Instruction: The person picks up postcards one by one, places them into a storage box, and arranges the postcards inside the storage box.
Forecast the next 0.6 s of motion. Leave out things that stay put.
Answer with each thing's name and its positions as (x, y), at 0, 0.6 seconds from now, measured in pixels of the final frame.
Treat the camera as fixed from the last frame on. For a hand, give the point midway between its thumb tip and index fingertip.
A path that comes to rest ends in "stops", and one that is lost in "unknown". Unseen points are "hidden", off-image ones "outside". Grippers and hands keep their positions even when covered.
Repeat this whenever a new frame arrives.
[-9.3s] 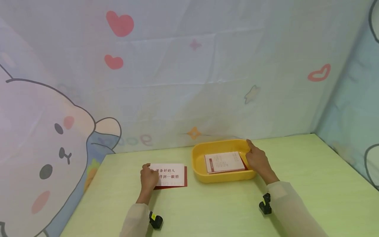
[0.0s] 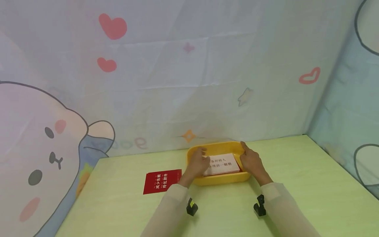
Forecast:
left hand: (212, 151) (202, 147)

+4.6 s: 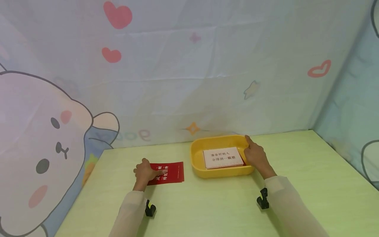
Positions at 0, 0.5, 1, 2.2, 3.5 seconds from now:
red postcard with white text: (166, 172) (165, 170) (164, 166) (169, 156) (191, 149)
left hand: (164, 164) (163, 160) (158, 154) (160, 149) (179, 142)

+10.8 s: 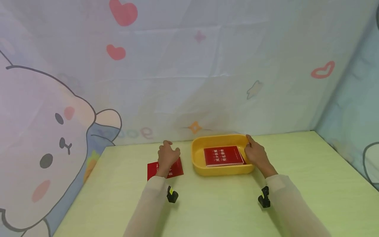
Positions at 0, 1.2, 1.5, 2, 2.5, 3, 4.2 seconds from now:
red postcard with white text: (166, 170) (166, 170) (166, 170) (165, 169) (164, 170) (164, 168) (166, 162)
left hand: (181, 144) (172, 157) (167, 159) (167, 163) (166, 163) (165, 161) (163, 151)

